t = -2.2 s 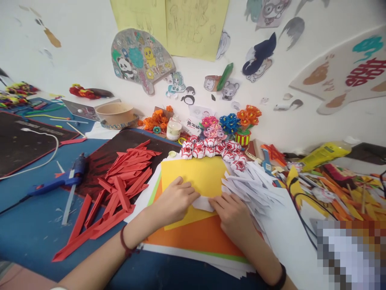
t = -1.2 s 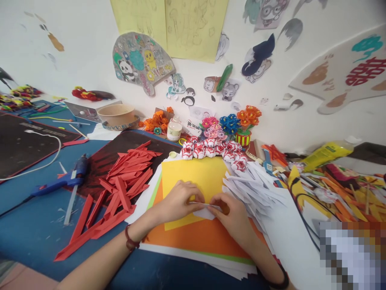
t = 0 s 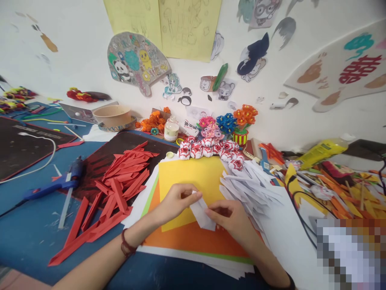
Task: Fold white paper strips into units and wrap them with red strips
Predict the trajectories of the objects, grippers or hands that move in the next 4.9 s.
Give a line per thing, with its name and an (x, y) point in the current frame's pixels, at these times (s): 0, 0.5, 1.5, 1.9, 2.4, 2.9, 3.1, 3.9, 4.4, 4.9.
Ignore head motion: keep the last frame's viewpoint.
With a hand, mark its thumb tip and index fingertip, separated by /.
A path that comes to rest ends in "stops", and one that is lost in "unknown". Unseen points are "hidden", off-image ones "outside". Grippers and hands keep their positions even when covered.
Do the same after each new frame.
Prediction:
white folded paper strip: (203, 213) (208, 197) (204, 204) (204, 204) (203, 204) (204, 206) stops
left hand: (202, 192)/(199, 201) (201, 199)/(196, 200) (198, 196)/(197, 199) (197, 197)/(198, 200) (196, 194)/(199, 199) (196, 200)/(196, 203) (195, 199)/(195, 204) (196, 202)/(195, 205) (198, 201)/(200, 203) (199, 204)/(201, 205)
right hand: (206, 210)/(206, 215) (213, 200)/(213, 195) (214, 201)/(213, 202) (216, 202)/(213, 205) (216, 202)/(213, 205) (217, 202)/(214, 209) (217, 202)/(214, 210) (216, 202)/(217, 212) (217, 202)/(215, 211) (213, 205)/(207, 201)

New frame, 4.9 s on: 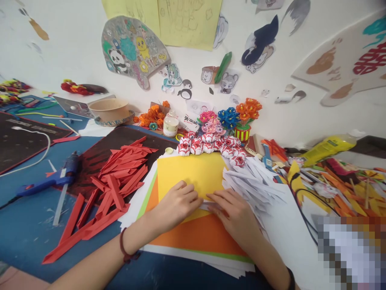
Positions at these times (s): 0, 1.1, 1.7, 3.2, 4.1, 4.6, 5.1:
left hand: (198, 202)/(200, 202) (193, 200)/(195, 200) (193, 204)/(190, 205) (195, 205)/(201, 199) (202, 201)/(198, 197) (204, 206)/(200, 202) (200, 202)/(198, 206)
right hand: (213, 203)/(207, 198) (215, 204)/(207, 198) (214, 203)/(208, 200) (225, 208)/(211, 201) (221, 206)/(213, 201) (210, 204)/(212, 207) (214, 205)/(214, 215)

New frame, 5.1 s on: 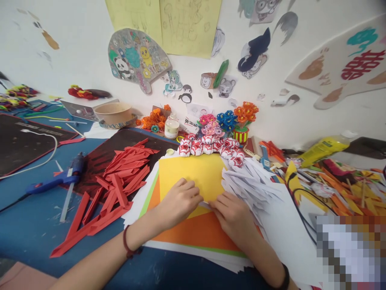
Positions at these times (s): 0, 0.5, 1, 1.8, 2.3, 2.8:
white folded paper strip: (205, 205) (201, 206) (201, 206) (201, 205) (204, 209) (204, 213)
left hand: (200, 199)/(198, 204) (188, 204)/(190, 204) (190, 207)/(186, 210) (196, 204)/(191, 205) (198, 205)/(195, 210) (198, 210)/(197, 212)
right hand: (214, 202)/(213, 212) (208, 210)/(208, 212) (210, 207)/(213, 214) (209, 205)/(208, 211) (209, 207)/(207, 216) (209, 210)/(208, 220)

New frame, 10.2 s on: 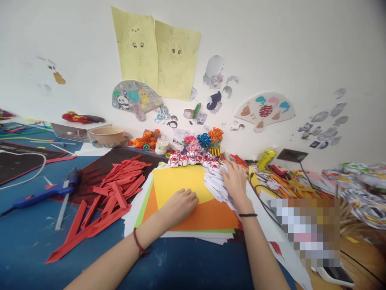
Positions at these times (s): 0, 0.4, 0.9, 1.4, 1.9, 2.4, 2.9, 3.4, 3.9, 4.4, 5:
white folded paper strip: hidden hidden hidden hidden hidden hidden hidden (205, 177) (201, 178) (189, 184) (186, 189)
red folded paper strip: hidden hidden hidden hidden hidden hidden hidden hidden hidden (166, 174) (186, 186)
left hand: (196, 204)/(193, 207) (197, 204)/(194, 207) (196, 204)/(193, 207) (195, 205)/(193, 207) (196, 205)/(193, 207) (194, 204)/(193, 206) (163, 172)/(164, 174) (140, 173)/(143, 175) (142, 176)/(144, 177) (173, 170)/(173, 171) (190, 182)/(189, 181)
right hand: (224, 169)/(224, 161) (217, 178)/(219, 167) (216, 180)/(217, 169) (216, 181)/(216, 170) (213, 183)/(213, 182) (216, 181)/(214, 179) (215, 175)/(216, 177) (207, 176)/(209, 178) (202, 181)/(203, 179) (188, 188)/(191, 187) (184, 192)/(183, 190)

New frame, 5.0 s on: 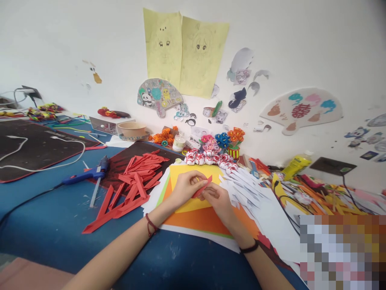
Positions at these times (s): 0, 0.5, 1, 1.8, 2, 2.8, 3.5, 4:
white folded paper strip: (203, 188) (208, 184) (209, 182) (244, 174) (240, 173) (229, 180) (226, 181) (218, 187)
red folded paper strip: (203, 185) (210, 182) (210, 180) (244, 171) (240, 171) (228, 181) (227, 179) (222, 185)
white folded paper strip: hidden hidden hidden (231, 194) (231, 193) (226, 176) (222, 182) (220, 179)
left hand: (208, 181)/(207, 181) (207, 183)/(209, 182) (208, 184)/(208, 182) (229, 194)/(230, 195) (228, 192)/(228, 194) (219, 179)/(218, 182) (225, 181)/(222, 184) (227, 184)/(221, 183)
right hand: (201, 191)/(200, 189) (208, 186)/(203, 190) (209, 184)/(207, 186) (250, 171)/(248, 177) (246, 171)/(245, 178) (223, 179)/(224, 183) stops

